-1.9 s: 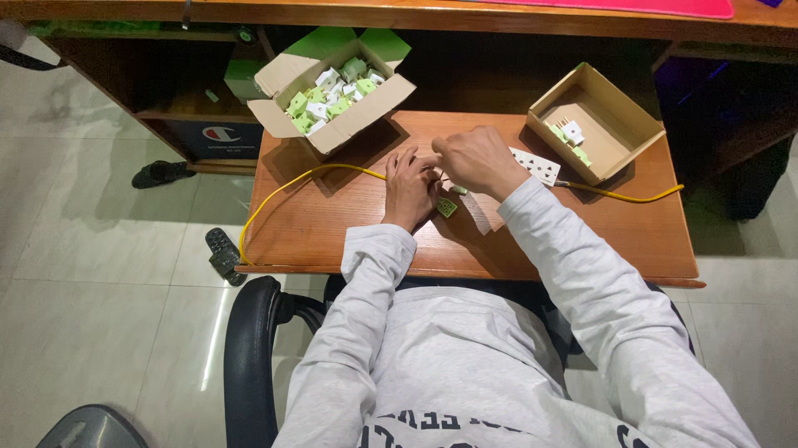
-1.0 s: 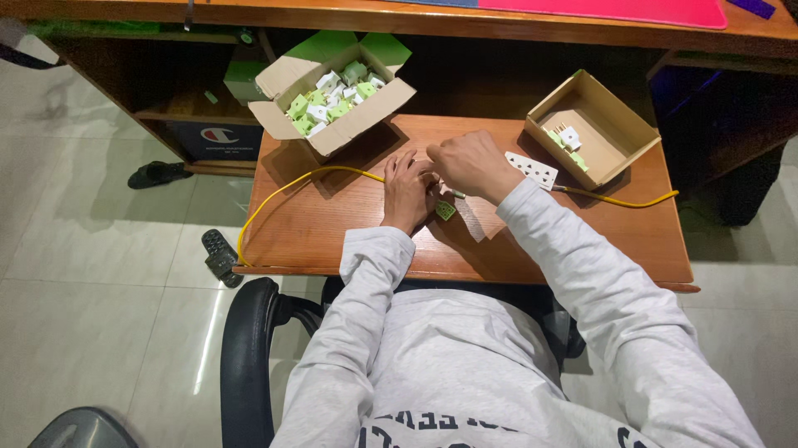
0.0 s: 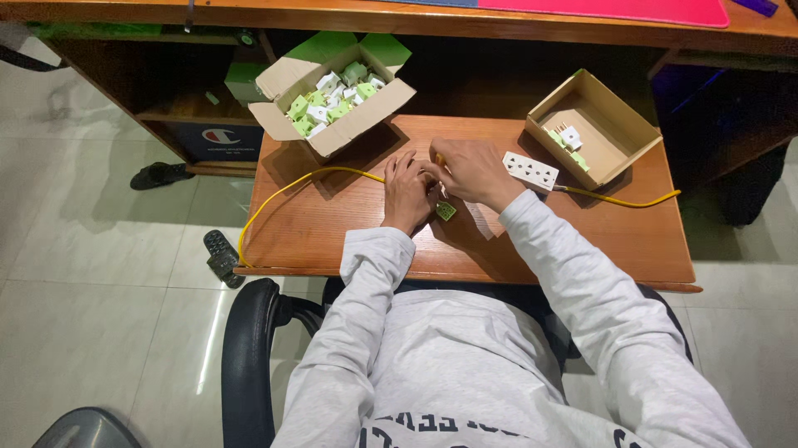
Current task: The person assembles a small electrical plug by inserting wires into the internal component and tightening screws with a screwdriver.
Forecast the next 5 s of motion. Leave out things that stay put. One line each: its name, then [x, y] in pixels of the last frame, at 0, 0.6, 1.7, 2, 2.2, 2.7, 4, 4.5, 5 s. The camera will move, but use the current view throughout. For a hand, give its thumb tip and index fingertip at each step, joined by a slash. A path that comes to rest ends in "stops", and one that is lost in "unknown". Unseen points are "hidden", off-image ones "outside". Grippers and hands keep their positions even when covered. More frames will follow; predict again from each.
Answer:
orange-handled screwdriver: [440, 161] [451, 161] [473, 178] [458, 191] [454, 189] [452, 188] [448, 184] stops
green plug cover: [457, 192] [457, 192] [464, 184] [465, 179] [464, 179] [471, 170] stops
right hand: [433, 170]/[437, 158] [460, 172]/[463, 180] [451, 190]/[453, 173] [450, 195]/[447, 190] [453, 194]/[450, 190] [451, 193]/[452, 193] [446, 186]/[448, 186] stops

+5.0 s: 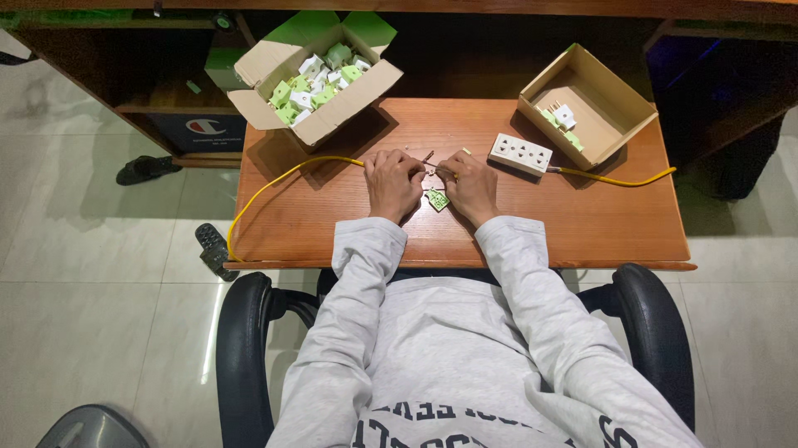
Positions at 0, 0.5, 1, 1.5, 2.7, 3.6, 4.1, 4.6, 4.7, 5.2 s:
orange-handled screwdriver: [438, 168] [438, 170] [438, 171] [438, 175] hidden [469, 147] [450, 149] [443, 153] [443, 153] [437, 157]
right hand: [440, 172]/[438, 174] [441, 175]/[437, 176] [441, 173]/[438, 178] [438, 175]/[436, 176] [438, 175]/[434, 174] [461, 154]/[448, 137] [447, 156]/[452, 146] [446, 161]/[445, 149] [446, 161]/[443, 148] [441, 161]/[437, 148]

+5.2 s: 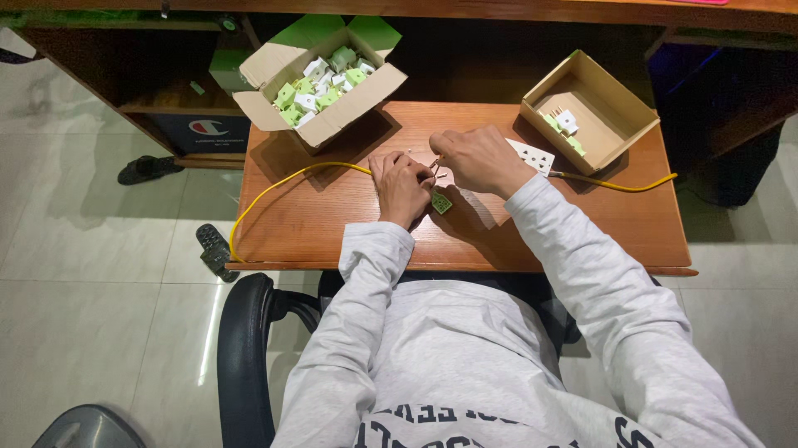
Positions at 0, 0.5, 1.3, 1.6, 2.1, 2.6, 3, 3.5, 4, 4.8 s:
orange-handled screwdriver: [440, 161] [439, 164] [453, 152] [454, 155] [455, 154] [454, 156] [449, 156] [446, 154] [445, 157] [451, 155]
right hand: [443, 164]/[440, 152] [432, 158]/[456, 146] [451, 162]/[439, 139] [455, 162]/[440, 140] [455, 164]/[446, 146] [453, 166]/[453, 152] [448, 167]/[446, 147] [445, 164]/[447, 143] [446, 167]/[447, 152] [450, 165]/[446, 142]

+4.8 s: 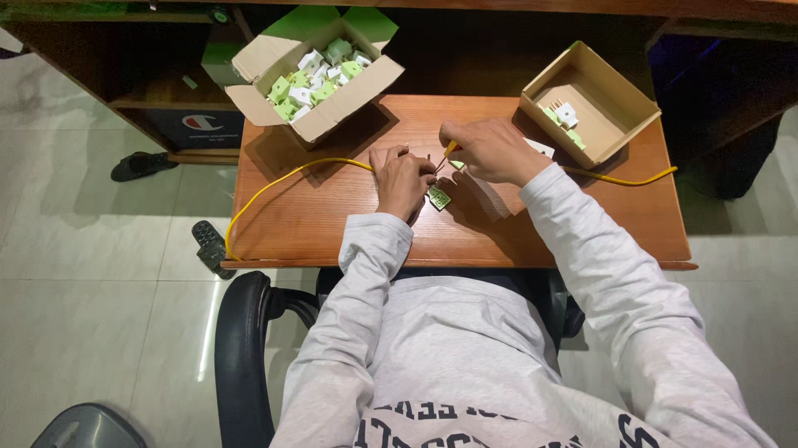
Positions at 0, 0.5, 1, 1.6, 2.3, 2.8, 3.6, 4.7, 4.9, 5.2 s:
right hand: [447, 160]/[444, 136] [449, 161]/[447, 137] [428, 152]/[437, 136] [435, 158]/[449, 139] [427, 160]/[443, 137] [427, 165]/[434, 137] [441, 158]/[448, 139] [439, 160]/[446, 137] [440, 161]/[445, 136] [440, 153]/[444, 137]

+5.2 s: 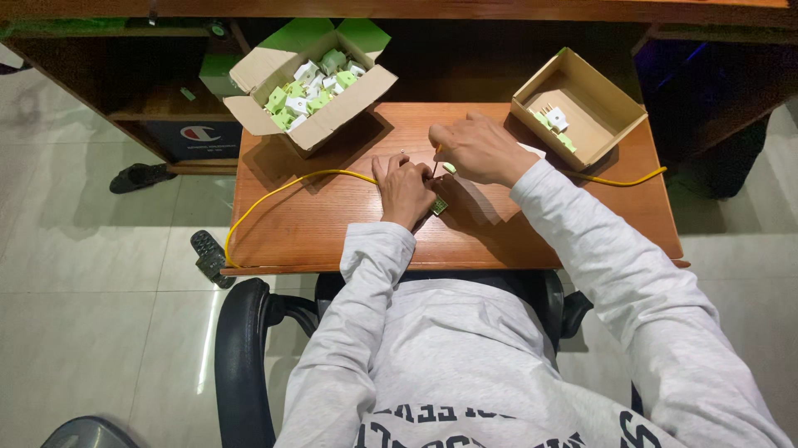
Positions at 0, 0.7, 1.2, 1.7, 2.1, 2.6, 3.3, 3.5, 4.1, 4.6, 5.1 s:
orange-handled screwdriver: [439, 152] [433, 166] hidden hidden hidden hidden [445, 154] [436, 163] [436, 190] [434, 188] [424, 175]
green plug base with open interior: [439, 205] [439, 205] [439, 205] [439, 205] [439, 205] [439, 205] [439, 205] [439, 205] [439, 205] [439, 205] [428, 194]
left hand: [431, 182]/[430, 179] [435, 183]/[430, 184] [440, 182]/[432, 184] [436, 181]/[431, 183] [442, 182]/[432, 181] [432, 175]/[429, 180] [434, 180]/[433, 172] [435, 180]/[433, 163] [429, 175]/[426, 156] [426, 172]/[421, 158] [425, 188]/[418, 168]
right hand: [434, 158]/[438, 142] [430, 166]/[430, 153] [423, 165]/[442, 147] [420, 165]/[426, 148] [420, 165]/[436, 143] [427, 165]/[428, 149] [446, 172]/[437, 160] [437, 181]/[433, 169] [439, 176]/[440, 179] [449, 181]/[447, 173] [432, 201]/[433, 176]

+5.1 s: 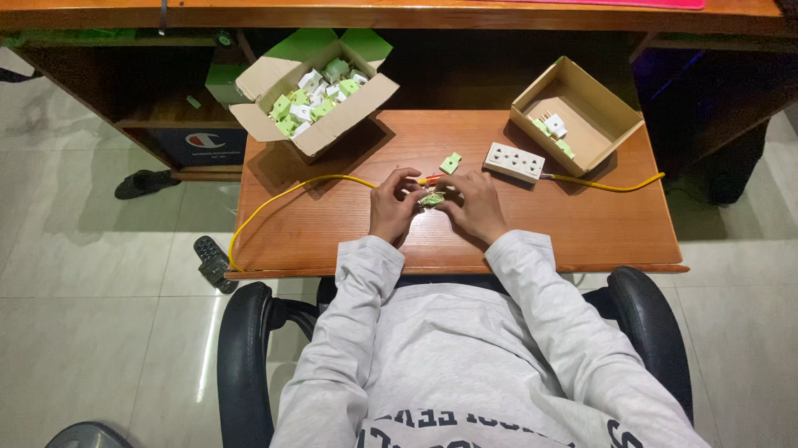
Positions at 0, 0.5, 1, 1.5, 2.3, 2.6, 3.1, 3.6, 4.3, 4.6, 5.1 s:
left hand: [429, 193]/[422, 174] [433, 199]/[433, 184] [432, 196]/[436, 185] [439, 209]/[443, 203] [434, 209]/[438, 200] [434, 209]/[439, 199] [435, 209]/[440, 197] [434, 208]/[440, 198] [434, 210]/[439, 197] [435, 210]/[439, 197] [435, 212]/[432, 191]
right hand: [436, 206]/[436, 182] [443, 203]/[445, 190] [445, 194]/[439, 195] [452, 192]/[443, 192] [446, 189]/[441, 194] [447, 191]/[441, 192] [448, 190]/[443, 188] [448, 195]/[442, 198] [450, 195]/[444, 203] [454, 205]/[441, 208] [457, 208]/[443, 208]

